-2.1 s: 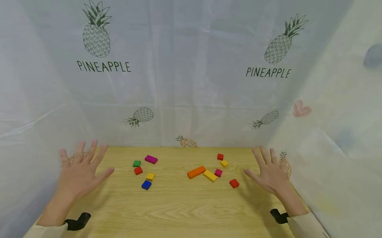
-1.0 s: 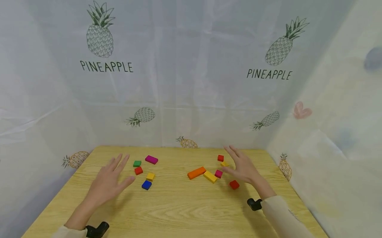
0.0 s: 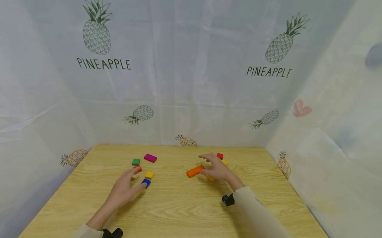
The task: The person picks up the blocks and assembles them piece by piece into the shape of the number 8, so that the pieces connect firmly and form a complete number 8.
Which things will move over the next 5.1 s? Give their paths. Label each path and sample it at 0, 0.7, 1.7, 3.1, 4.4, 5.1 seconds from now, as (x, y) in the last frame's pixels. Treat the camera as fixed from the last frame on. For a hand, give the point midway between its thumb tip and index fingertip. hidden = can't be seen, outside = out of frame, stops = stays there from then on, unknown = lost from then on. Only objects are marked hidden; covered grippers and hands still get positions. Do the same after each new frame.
long orange block: (195, 171) (195, 171) (195, 170) (193, 170) (190, 173) (189, 182)
left hand: (142, 177) (145, 181) (144, 185) stops
right hand: (200, 166) (198, 172) (197, 172) (195, 172) (191, 177) (191, 186)

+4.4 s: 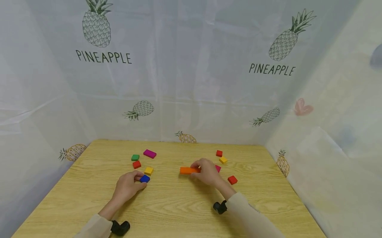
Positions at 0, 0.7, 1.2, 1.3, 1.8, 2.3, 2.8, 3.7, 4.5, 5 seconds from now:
long orange block: (190, 171) (189, 179) (189, 183) stops
small blue block: (145, 179) (145, 179) (145, 179) (145, 179) (146, 179) (145, 180) (145, 179) (156, 176) (173, 175) (176, 176)
left hand: (143, 183) (144, 184) (144, 184) (144, 184) (143, 184) (143, 184) (144, 184) (155, 181) (172, 179) (175, 180)
right hand: (191, 174) (191, 183) (191, 187) stops

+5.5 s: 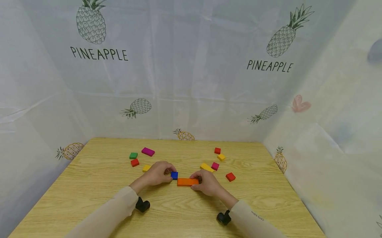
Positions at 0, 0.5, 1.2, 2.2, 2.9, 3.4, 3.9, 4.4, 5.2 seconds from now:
small yellow block: (146, 168) (146, 168) (146, 168) (146, 168) (146, 168) (147, 169) (147, 169) (152, 176) (165, 185)
left hand: (174, 178) (174, 179) (175, 179) (165, 174) (150, 170) (149, 172) (147, 173) (152, 179) (166, 189)

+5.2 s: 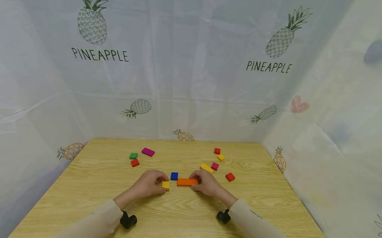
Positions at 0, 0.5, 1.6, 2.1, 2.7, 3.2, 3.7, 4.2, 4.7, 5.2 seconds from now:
small yellow block: (165, 185) (173, 187) stops
left hand: (166, 189) (175, 192) stops
right hand: (191, 186) (191, 186) (190, 187) (190, 187) (191, 186) (204, 173) (215, 168) (216, 170) (217, 169) (213, 169)

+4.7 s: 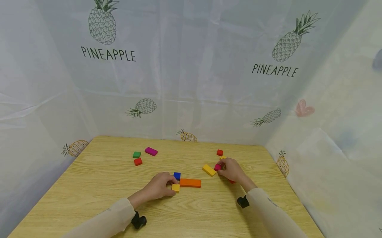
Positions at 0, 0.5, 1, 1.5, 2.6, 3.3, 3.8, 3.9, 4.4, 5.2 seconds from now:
small pink block: (218, 167) (214, 166) (206, 170) (203, 174) stops
right hand: (219, 171) (215, 170) (206, 174) (204, 178) stops

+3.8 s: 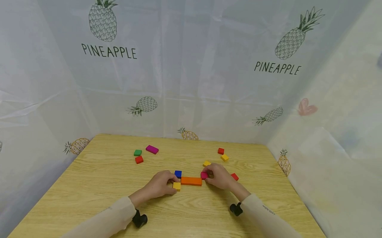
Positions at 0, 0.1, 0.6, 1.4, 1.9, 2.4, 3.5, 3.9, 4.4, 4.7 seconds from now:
right hand: (205, 180) (205, 180) (205, 179) (205, 179) (206, 179) (212, 171) (225, 158) stops

